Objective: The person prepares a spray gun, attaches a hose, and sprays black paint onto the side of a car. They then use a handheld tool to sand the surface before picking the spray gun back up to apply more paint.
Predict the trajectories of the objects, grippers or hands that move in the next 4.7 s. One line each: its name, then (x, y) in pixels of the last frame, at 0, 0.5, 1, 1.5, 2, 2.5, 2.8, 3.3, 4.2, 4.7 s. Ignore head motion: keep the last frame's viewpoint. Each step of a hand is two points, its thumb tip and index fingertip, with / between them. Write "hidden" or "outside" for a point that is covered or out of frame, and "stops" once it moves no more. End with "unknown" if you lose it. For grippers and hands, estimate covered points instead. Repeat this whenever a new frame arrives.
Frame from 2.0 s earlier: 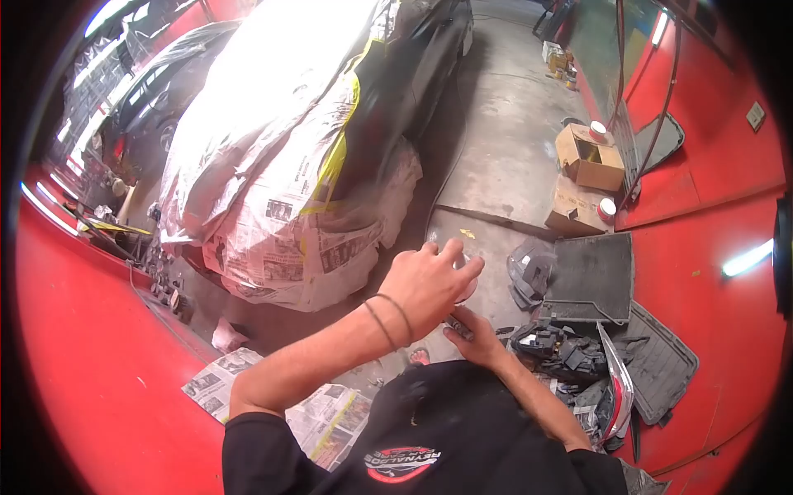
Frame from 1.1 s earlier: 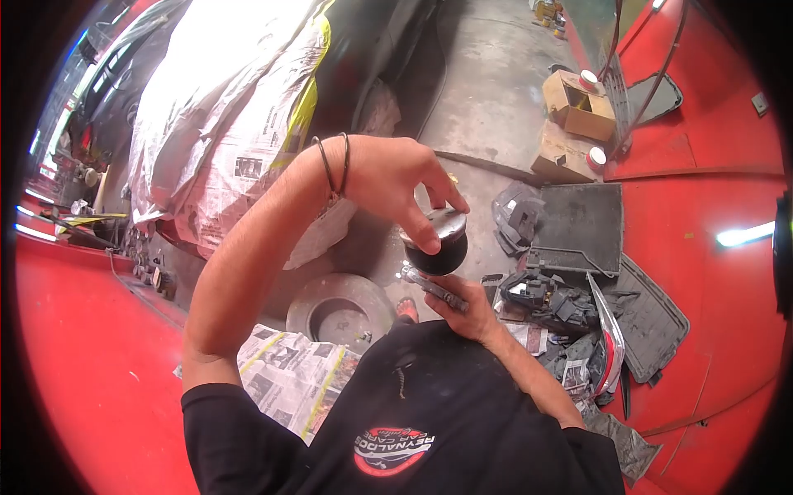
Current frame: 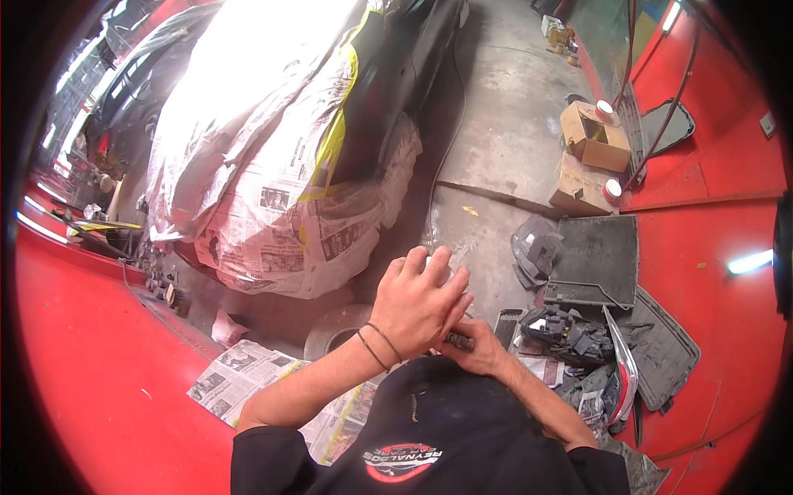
metal spray gun with paint cup: (454, 334) (516, 199) (630, 190) (598, 158) (584, 116) (561, 97) (543, 96) (529, 75) (520, 77) (512, 43)
dark air hose: (434, 198) (433, 303) (460, 295) (501, 209) (495, 196) (495, 177) (503, 150) (547, 129) (550, 133) (519, 111)
left hand: (462, 301)/(463, 271) (480, 333)/(492, 323) (424, 311)/(417, 305) (455, 240)/(445, 248) (480, 211)/(467, 221) (460, 224)/(447, 225) (500, 202)/(492, 210) (497, 183)/(493, 190) (563, 13)/(560, 15) (503, 94)/(494, 88)
right hand: (438, 347)/(433, 332) (501, 231)/(487, 211) (612, 201)/(607, 198) (592, 163)/(586, 169) (582, 116)/(578, 134) (553, 104)/(553, 110) (541, 104)/(541, 110) (528, 84)/(528, 89) (527, 102)/(518, 96) (514, 44)/(508, 54)

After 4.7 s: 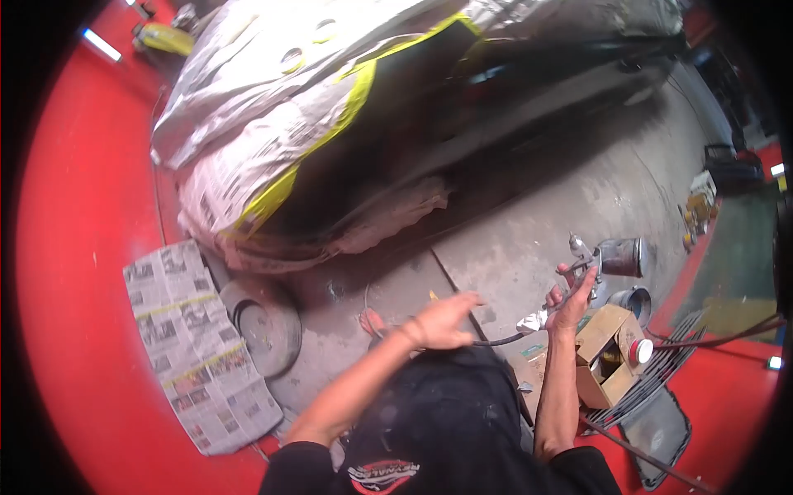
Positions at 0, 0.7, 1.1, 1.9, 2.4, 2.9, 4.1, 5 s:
metal spray gun with paint cup: (600, 259) (637, 281) (642, 280) (443, 75) (371, 26) (401, 20) (452, 34) (466, 129)
dark air hose: (493, 343) (512, 353) (508, 354) (426, 336) (412, 285) (423, 272) (396, 315) (433, 261)
left hand: (474, 331)/(485, 304) (435, 352)/(428, 349) (440, 351)/(430, 350) (355, 344)/(355, 351) (331, 315)/(338, 327) (335, 312)/(343, 323) (338, 351)/(337, 348) (401, 274)/(398, 273)
right hand: (596, 269)/(579, 263) (633, 276)/(619, 288) (636, 276)/(625, 292) (435, 95)/(433, 117) (353, 34)/(375, 61) (390, 27)/(403, 54) (438, 47)/(445, 69) (463, 142)/(464, 129)

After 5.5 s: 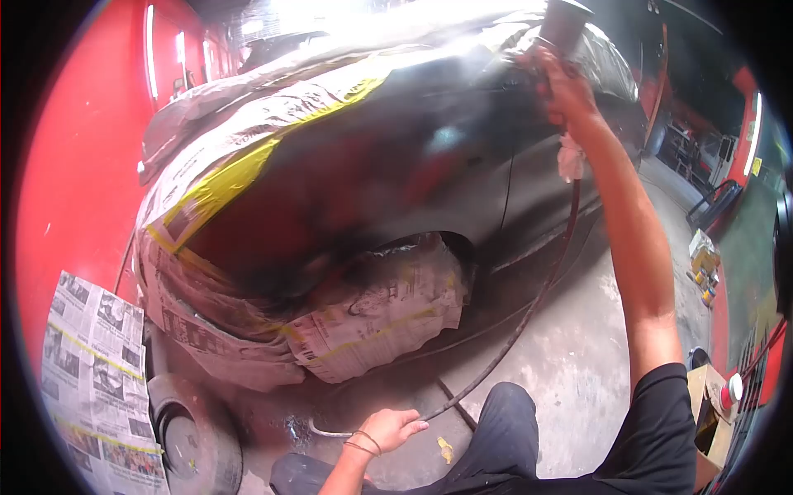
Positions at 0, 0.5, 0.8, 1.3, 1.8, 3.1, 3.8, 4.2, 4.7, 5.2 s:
metal spray gun with paint cup: (553, 49) (470, 63) (328, 83) (598, 89) (361, 113) (202, 255) (623, 163) (471, 184) (480, 228) (589, 210)
dark air hose: (496, 364) (495, 407) (495, 397) (532, 388) (505, 414) (478, 433) (539, 402) (505, 418) (509, 423) (515, 419)
left hand: (427, 424)/(410, 428) (448, 433)/(437, 432) (452, 432)/(440, 428) (461, 432)/(449, 431) (467, 436)/(455, 428) (473, 436)/(459, 433) (470, 442)/(457, 438) (472, 445)/(461, 440) (468, 447)/(457, 444) (464, 450)/(452, 447)
right hand: (543, 51)/(538, 60) (448, 71)/(444, 87) (325, 91)/(313, 110) (580, 95)/(585, 93) (358, 143)/(355, 153) (199, 287)/(211, 296) (609, 166)/(605, 185) (462, 210)/(458, 231) (484, 251)/(468, 267) (572, 215)/(560, 227)

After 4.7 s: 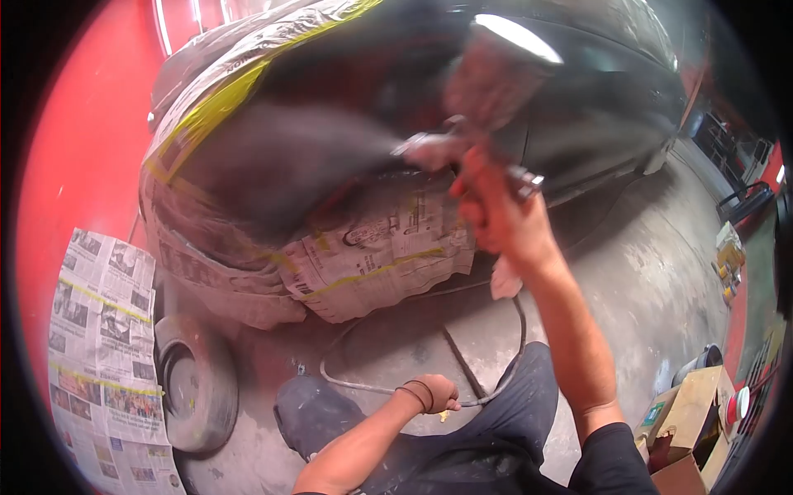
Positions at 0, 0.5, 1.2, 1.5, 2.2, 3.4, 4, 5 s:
metal spray gun with paint cup: (471, 124) (617, 140) (490, 168) (610, 167) (412, 249) (597, 179) (618, 148) hidden
dark air hose: (502, 386) (511, 383) (499, 390) (499, 383) (477, 397) (514, 328) (539, 308) hidden
left hand: (459, 407)/(449, 402) (455, 409)/(443, 404) (456, 411)/(443, 408) (452, 413)/(437, 407) (450, 408)/(436, 403) (454, 323)/(446, 316) (426, 342)/(410, 340) unknown
right hand: (473, 149)/(457, 176) (596, 143)/(583, 158) (486, 199)/(471, 212) (592, 166)/(578, 187) (411, 291)/(412, 281) (602, 194)/(573, 197) (602, 155)/(605, 177) unknown

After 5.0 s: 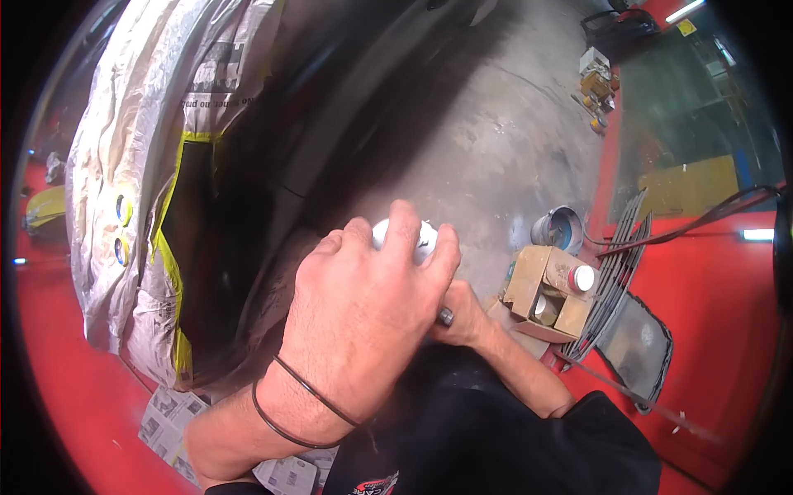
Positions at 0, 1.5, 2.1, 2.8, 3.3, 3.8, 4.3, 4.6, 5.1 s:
metal spray gun with paint cup: (415, 254) (493, 285) (458, 252) (561, 123) (576, 133) (587, 153) (299, 128) (341, 44) outside
dark air hose: hidden hidden hidden (455, 283) (428, 290) (411, 287) (395, 293) (426, 237) (507, 71)
left hand: (407, 297)/(430, 238) (520, 290)/(538, 249) (463, 254)/(432, 165) (443, 289)/(439, 285) (360, 355)/(356, 352) (365, 330)/(360, 327) (364, 363)/(360, 365) (386, 323)/(385, 329) (465, 168)/(457, 168)
right hand: (402, 318)/(406, 296) (480, 331)/(473, 313) (458, 296)/(446, 272) (557, 147)/(537, 139) (562, 137)/(557, 144) (574, 160)/(564, 175) (297, 163)/(307, 168) (338, 63)/(350, 76) outside

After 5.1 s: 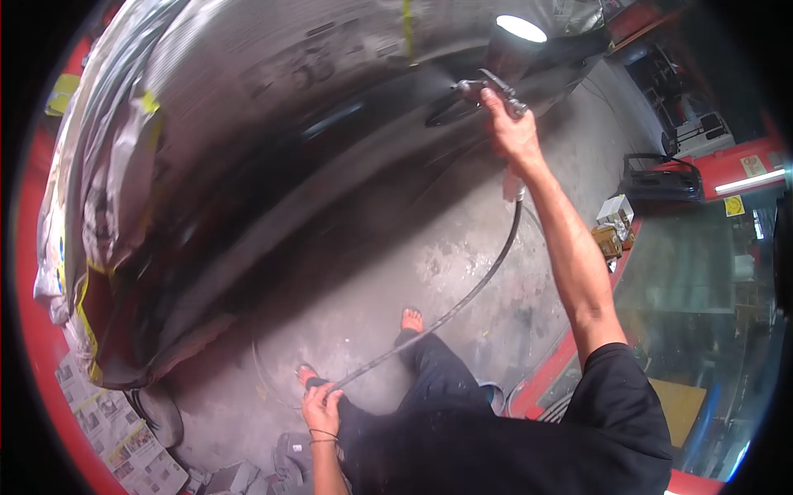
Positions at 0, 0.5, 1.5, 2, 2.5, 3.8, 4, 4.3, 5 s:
metal spray gun with paint cup: (498, 78) (573, 90) (249, 355) (465, 186) (550, 138) (356, 271) (433, 221) (518, 156) (413, 256)
dark air hose: (434, 327) (463, 278) (355, 352) (404, 334) (449, 297) (388, 363) (401, 350) (415, 314) (385, 358)
left hand: (340, 392)/(333, 386) (372, 344)/(370, 336) (349, 337)/(345, 334) (351, 345)/(349, 345) (382, 347)/(378, 341) (349, 361)/(342, 361) (350, 357)/(344, 356) (357, 355)/(353, 355) (357, 354)/(349, 354)
right hand: (484, 93)/(484, 111) (557, 96)/(554, 108) (260, 368)/(251, 358) (454, 193)/(448, 187) (537, 136)/(533, 140) (353, 287)/(349, 274) (426, 231)/(421, 229) (509, 155)/(499, 161) (406, 267)/(401, 259)

